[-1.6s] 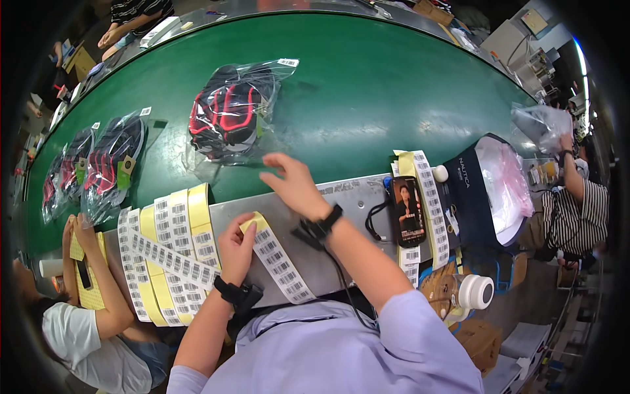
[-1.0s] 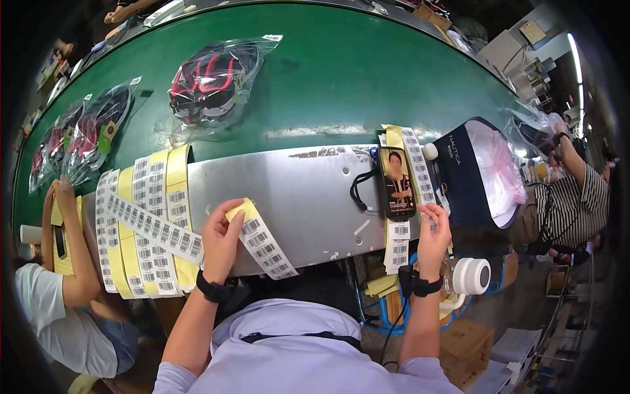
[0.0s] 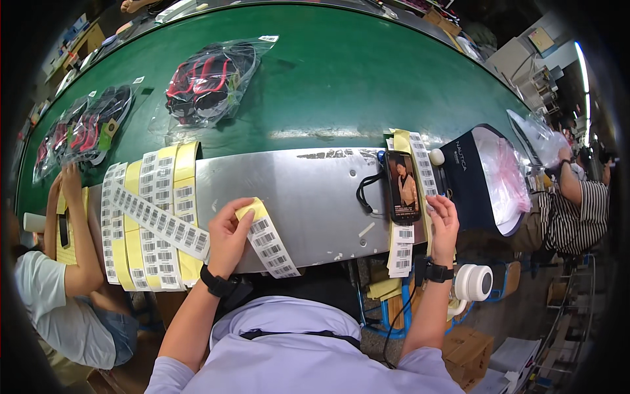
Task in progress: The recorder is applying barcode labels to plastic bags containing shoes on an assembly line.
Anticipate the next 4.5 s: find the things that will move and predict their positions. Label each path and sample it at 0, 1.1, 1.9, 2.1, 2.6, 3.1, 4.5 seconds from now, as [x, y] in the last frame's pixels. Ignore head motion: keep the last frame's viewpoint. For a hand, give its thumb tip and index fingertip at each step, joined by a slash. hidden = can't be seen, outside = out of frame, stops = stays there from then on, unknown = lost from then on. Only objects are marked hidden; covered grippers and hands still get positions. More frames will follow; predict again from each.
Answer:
rubber-banded bundle of barcode label strips: [426, 179] [426, 179] [426, 179] [426, 179] [426, 179] [426, 179] [432, 193]
left hand: [251, 213]/[253, 202] [252, 215]/[254, 202] [252, 215]/[254, 203] [252, 215]/[253, 203] [251, 215]/[253, 201] [270, 223]/[275, 213] [420, 255]/[422, 252]
right hand: [433, 212]/[436, 197] [401, 237]/[427, 213] [410, 237]/[431, 217] [432, 229]/[443, 219] [431, 229]/[445, 213] [444, 252]/[447, 246] [441, 254]/[436, 244]

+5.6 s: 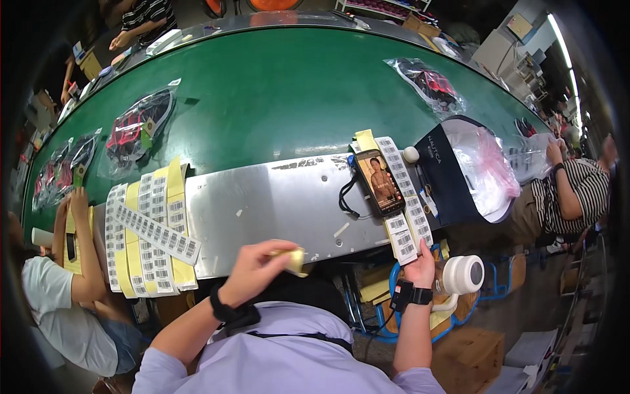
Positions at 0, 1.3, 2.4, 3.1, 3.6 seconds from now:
single barcode label strip with yellow backing: [293, 260] [372, 216] [319, 219] [330, 227] [333, 226]
rubber-banded bundle of barcode label strips: [407, 192] [348, 187] [284, 199] [282, 205] [284, 205]
left hand: [289, 259]/[297, 249] [311, 149]/[369, 168] [247, 152]/[284, 164] [251, 155]/[280, 166] [256, 156]/[285, 167]
right hand: [423, 240]/[416, 231] [351, 277]/[346, 264] [317, 268]/[306, 255] [308, 288]/[298, 270] [308, 285]/[297, 268]

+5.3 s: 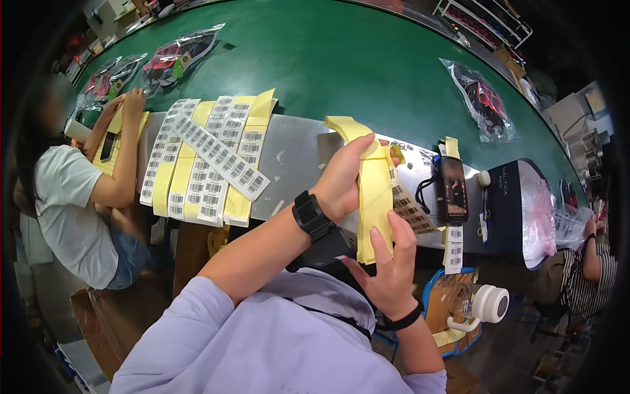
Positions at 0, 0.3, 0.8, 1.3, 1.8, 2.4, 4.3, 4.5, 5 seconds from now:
single barcode label strip with yellow backing: [408, 205] [398, 171] [384, 170] [437, 169] [332, 210] [323, 218] [318, 222] stops
rubber-banded bundle of barcode label strips: [373, 182] [390, 175] [369, 159] [508, 163] [475, 201] [473, 207] [482, 176] stops
left hand: [370, 135]/[385, 143] [360, 114]/[383, 132] [350, 95]/[353, 112] [460, 87]/[457, 107] [316, 148]/[332, 152] [317, 160]/[330, 165] [321, 186]/[327, 180] stops
right hand: [356, 255]/[377, 226] [394, 231]/[403, 210] [395, 241]/[406, 224] [491, 229]/[487, 225] [475, 243]/[472, 239] [472, 255]/[470, 252] [442, 205]/[474, 187] [441, 207]/[474, 191] [451, 207]/[477, 203]

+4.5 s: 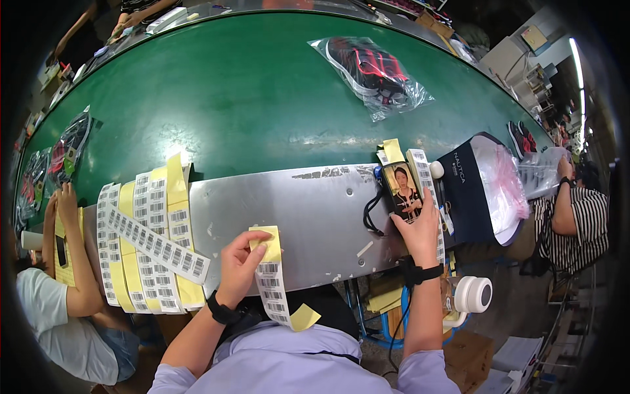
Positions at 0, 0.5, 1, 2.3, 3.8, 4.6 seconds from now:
single barcode label strip with yellow backing: [271, 282] [272, 282] [271, 282] [253, 272] [269, 261] [259, 257]
black smartphone with lanyard: [405, 192] [417, 197] [417, 201] stops
black and red shoes in a clear plastic bag: [371, 75] [371, 75] [371, 75] [371, 75] [317, 77] [256, 119]
white barcode sticker: hidden hidden hidden [240, 267] [360, 57] [326, 54]
left hand: [263, 247]/[269, 237] [263, 248]/[268, 236] [255, 242]/[263, 233] [248, 265]/[253, 254] [273, 268]/[267, 246] [263, 270]/[260, 252]
right hand: [397, 217]/[429, 189] [407, 213]/[435, 200] [427, 208]/[443, 185] [265, 259]/[266, 254] [333, 82]/[364, 69] [312, 69]/[331, 61]

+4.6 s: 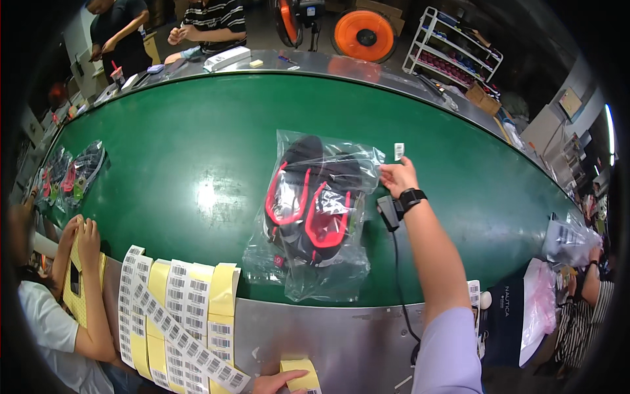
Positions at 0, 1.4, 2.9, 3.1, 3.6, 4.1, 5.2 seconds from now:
single barcode label strip with yellow backing: [302, 379] [305, 377] [300, 391] [298, 391] [300, 390] [309, 382] [318, 381]
black and red shoes in a clear plastic bag: [313, 210] [293, 209] [269, 278] stops
white barcode sticker: [399, 151] [355, 152] [331, 239] stops
white barcode sticker: hidden hidden [299, 370] [293, 371] [295, 369] [324, 374] hidden
left hand: [304, 392]/[304, 374] outside/[308, 377] [295, 376]/[298, 365] [293, 375]/[296, 364] [294, 370]/[296, 359] [301, 370]/[300, 346] [302, 367]/[299, 344]
right hand: [382, 167]/[401, 157] [366, 154]/[372, 147] [316, 371]/[314, 369] [312, 372]/[311, 368] [316, 374]/[318, 372] [348, 373]/[352, 369] [406, 352]/[444, 324]

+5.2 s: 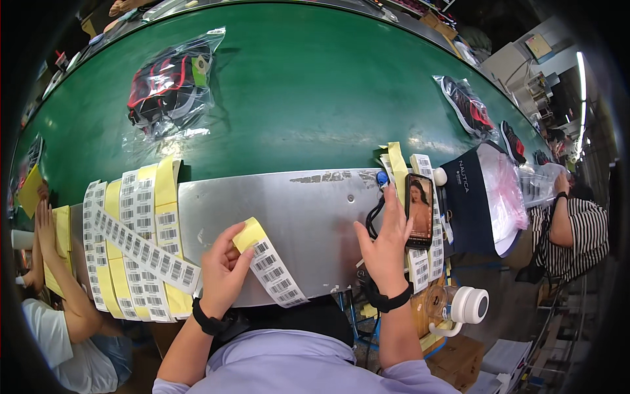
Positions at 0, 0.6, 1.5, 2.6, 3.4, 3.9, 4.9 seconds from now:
white barcode sticker: hidden hidden [400, 163] hidden hidden [318, 188] hidden
left hand: [250, 250]/[243, 225] [251, 251]/[244, 225] [251, 252]/[245, 226] [252, 253]/[245, 226] [252, 253]/[245, 226] [251, 254]/[245, 226] [249, 266]/[238, 238]
right hand: [360, 226]/[392, 187] [368, 202]/[407, 164] [367, 221]/[405, 186] unknown

